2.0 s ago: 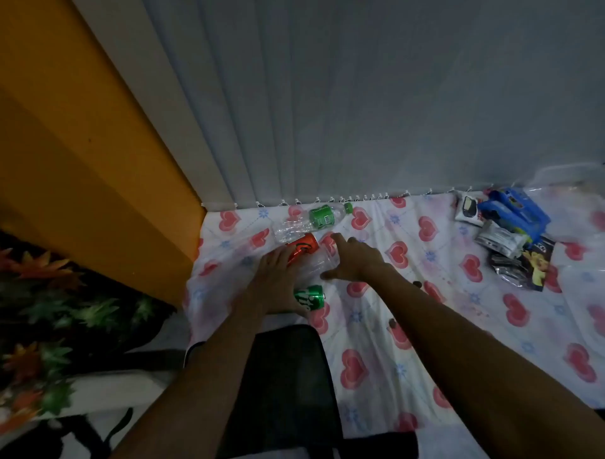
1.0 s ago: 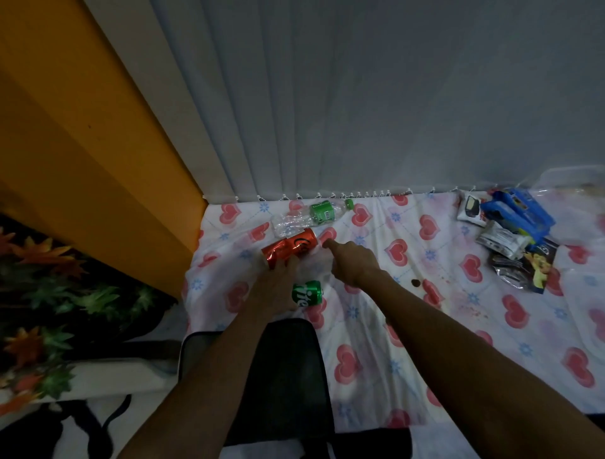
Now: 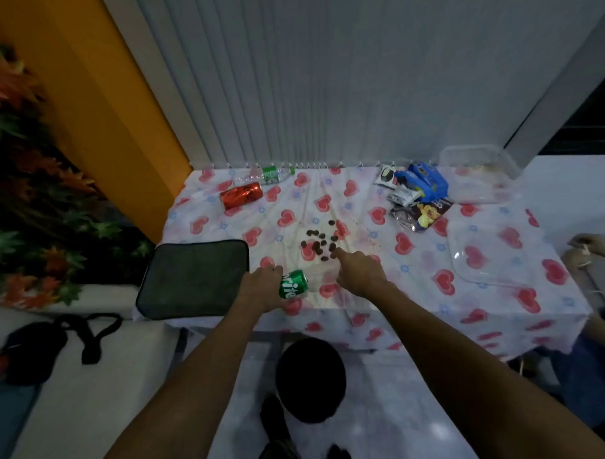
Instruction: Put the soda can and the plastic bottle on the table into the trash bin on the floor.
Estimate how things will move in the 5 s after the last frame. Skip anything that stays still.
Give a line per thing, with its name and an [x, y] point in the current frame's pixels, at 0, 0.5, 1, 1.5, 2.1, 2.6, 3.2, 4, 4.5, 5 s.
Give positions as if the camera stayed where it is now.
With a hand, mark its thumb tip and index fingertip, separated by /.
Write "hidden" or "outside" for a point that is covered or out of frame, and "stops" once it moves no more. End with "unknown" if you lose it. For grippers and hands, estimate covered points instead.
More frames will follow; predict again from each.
green soda can: [290, 285] [304, 364] [300, 382] [303, 380] [307, 377] stops
clear plastic cup: [324, 272] [334, 357] [317, 386] hidden hidden hidden hidden hidden hidden hidden
red soda can: [241, 195] [241, 195] [241, 195] [241, 195] [241, 195] [241, 195] [241, 195] [247, 189] [254, 203] [284, 273]
clear plastic bottle with green cap: [264, 176] [264, 176] [264, 176] [264, 176] [264, 176] [264, 176] [264, 176] [262, 173] [293, 190] [339, 257]
left hand: [290, 301]/[278, 278] [298, 378]/[291, 348] [308, 380]/[287, 367] [307, 370]/[291, 358] [298, 316]/[283, 305] [272, 237]/[255, 224] [242, 196]/[231, 189] [241, 197]/[239, 183] [251, 215]/[242, 198] [287, 293]/[270, 268]
right hand: [342, 273]/[333, 252] [350, 358]/[342, 338] [331, 378]/[327, 362] [330, 379]/[327, 362] [312, 314]/[315, 298] [283, 229]/[287, 212] [265, 178]/[269, 169] [264, 179]/[265, 166] [289, 194]/[298, 181] [336, 266]/[343, 244]

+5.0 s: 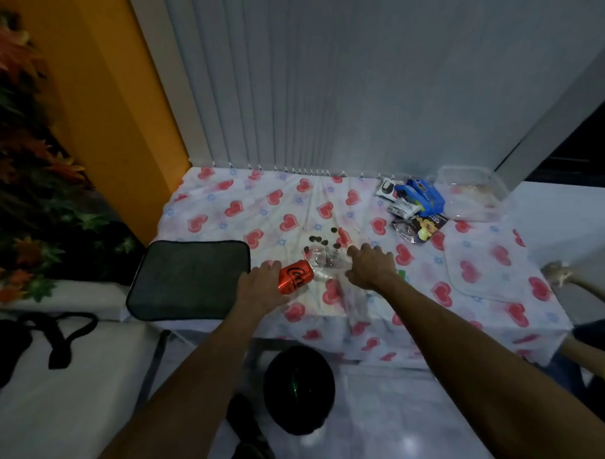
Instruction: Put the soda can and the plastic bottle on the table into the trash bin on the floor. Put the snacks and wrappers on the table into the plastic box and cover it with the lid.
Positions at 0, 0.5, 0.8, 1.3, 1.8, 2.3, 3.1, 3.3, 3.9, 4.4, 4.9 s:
red soda can: [292, 277] [289, 370] [293, 392] [291, 397] [296, 392] [280, 387] [280, 387] [280, 387] hidden hidden hidden
clear plastic bottle with green cap: [348, 264] [338, 369] [323, 419] [307, 421] [308, 408] [309, 391] [309, 391] [309, 391] hidden hidden hidden
blue snack packets: [421, 196] [421, 196] [421, 196] [421, 196] [421, 196] [421, 196] [421, 196] [421, 196] [421, 196] [418, 188] [407, 189]
left hand: [296, 298]/[278, 271] [290, 395]/[274, 356] [304, 407]/[278, 389] [301, 397]/[290, 416] [303, 388]/[292, 403] [309, 384]/[294, 386] [389, 265]/[370, 240] [409, 248]/[389, 222] [432, 200]/[415, 185] [441, 193]/[427, 187] [432, 198]/[410, 184]
right hand: [347, 272]/[353, 251] [341, 380]/[351, 364] [312, 401]/[326, 416] [301, 411]/[306, 428] [306, 400]/[311, 410] [312, 397]/[316, 407] [392, 280]/[407, 272] [422, 258]/[437, 249] [447, 210]/[457, 204] [433, 187]/[439, 180] [417, 184]/[427, 181]

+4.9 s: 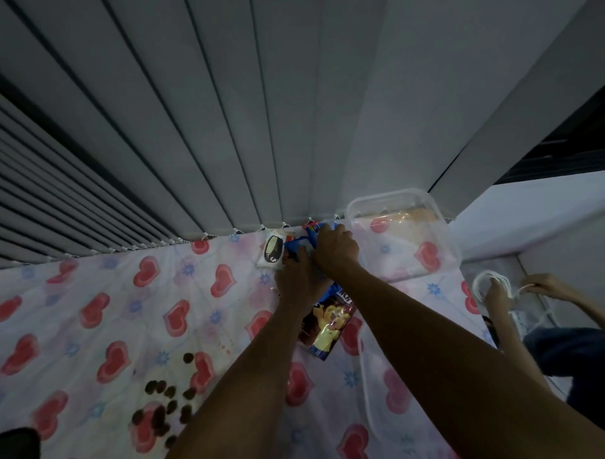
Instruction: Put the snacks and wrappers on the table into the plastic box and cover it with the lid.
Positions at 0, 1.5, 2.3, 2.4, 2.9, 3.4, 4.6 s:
blue snack packets: [308, 238] [409, 232] [398, 242] [397, 242] [411, 246] stops
white chocolate pie packet: [274, 249] [274, 249] [274, 249] [274, 249] [274, 249] [272, 247] [328, 196]
silver snack packet: [285, 306] [285, 306] [285, 306] [285, 306] [285, 306] [275, 283] [339, 238]
left hand: [333, 271]/[301, 246] [409, 255]/[381, 228] [404, 263]/[381, 236] [408, 262]/[385, 241] [370, 238]/[351, 230] [290, 295]/[275, 280] [343, 242]/[329, 233]
right hand: [312, 244]/[329, 231] [412, 227]/[429, 202] [407, 241]/[417, 223] [405, 243]/[417, 224] [367, 227]/[375, 204] [273, 249]/[287, 231] [328, 209]/[341, 197]

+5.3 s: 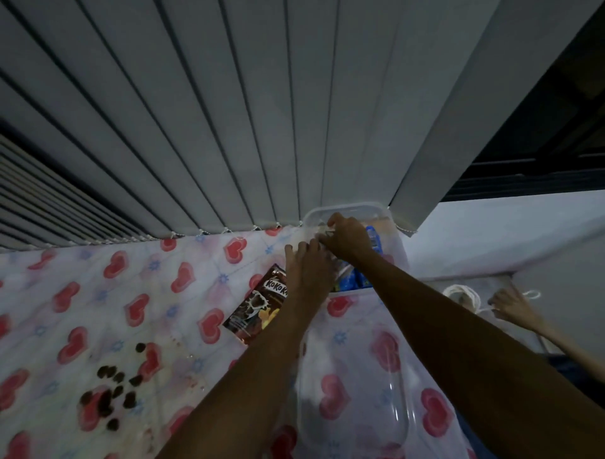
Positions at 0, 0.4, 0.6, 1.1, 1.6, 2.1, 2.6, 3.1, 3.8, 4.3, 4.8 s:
white chocolate pie packet: [326, 233] [315, 232] [313, 233] [318, 242] stops
brown Koko Krunch packet: [259, 306] [259, 306] [259, 306] [259, 306] [259, 306] [271, 317] [268, 312] [255, 281] [354, 243] [349, 244] [355, 250]
left hand: [337, 261]/[324, 251] [342, 270]/[323, 258] [334, 271]/[330, 262] [332, 268]/[325, 266] [307, 266]/[306, 253] [268, 309]/[255, 284] [268, 325]/[247, 296] [251, 297]/[236, 269] [357, 257]/[343, 245] [357, 268]/[335, 246] [357, 277]/[331, 257]
right hand: [317, 234]/[332, 228] [323, 234]/[327, 244] [322, 233]/[326, 242] [323, 246]/[325, 240] [319, 240]/[318, 234] [279, 278]/[284, 266] [285, 310]/[296, 298] [266, 287]/[276, 272] [364, 241]/[373, 235] [358, 249]/[363, 250] [370, 260]/[381, 254]

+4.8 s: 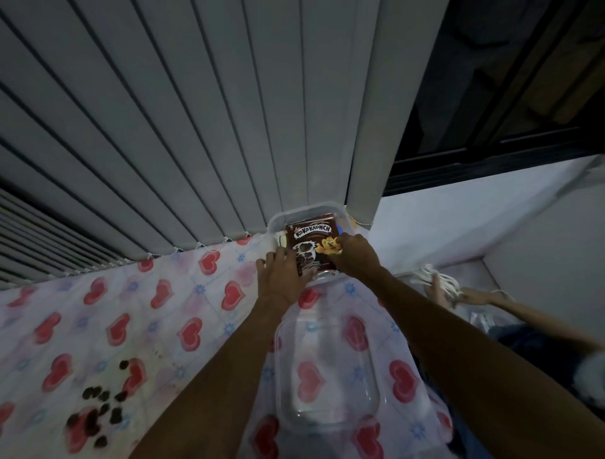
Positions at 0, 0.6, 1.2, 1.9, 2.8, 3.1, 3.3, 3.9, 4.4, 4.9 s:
clear plastic lid: [327, 369] [327, 369] [334, 353] [324, 253] [314, 250] [313, 252] [314, 253] [313, 254] [312, 259] [312, 261]
left hand: [314, 266]/[292, 253] [304, 369]/[283, 348] [292, 387]/[280, 367] [278, 238]/[269, 240] [282, 226]/[274, 224] [284, 227]/[277, 225] [283, 226]/[276, 224] [279, 231]/[273, 223] [274, 231]/[261, 218] [275, 231]/[263, 217]
right hand: [327, 251]/[337, 245] [358, 356]/[371, 341] [377, 379]/[383, 379] [360, 238]/[367, 218] [344, 212]/[348, 222] [341, 213]/[344, 219] [342, 211]/[344, 220] [337, 205]/[339, 219] [337, 209]/[344, 218] [338, 204]/[345, 221]

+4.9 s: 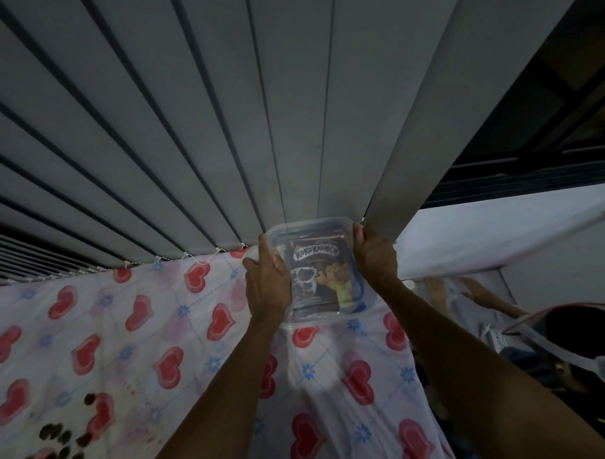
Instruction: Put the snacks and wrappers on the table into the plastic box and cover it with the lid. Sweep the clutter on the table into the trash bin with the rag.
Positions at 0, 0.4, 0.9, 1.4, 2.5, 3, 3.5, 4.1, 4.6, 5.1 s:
clear plastic lid: [318, 271] [317, 270] [317, 268] [307, 272] [290, 296] stops
left hand: [277, 252]/[263, 232] [281, 258]/[262, 231] [278, 253]/[262, 232] [232, 292]/[210, 278] outside outside outside outside outside outside
right hand: [357, 223]/[362, 241] [354, 221]/[359, 237] [352, 221]/[365, 232] [301, 263]/[318, 246] outside outside outside outside outside outside

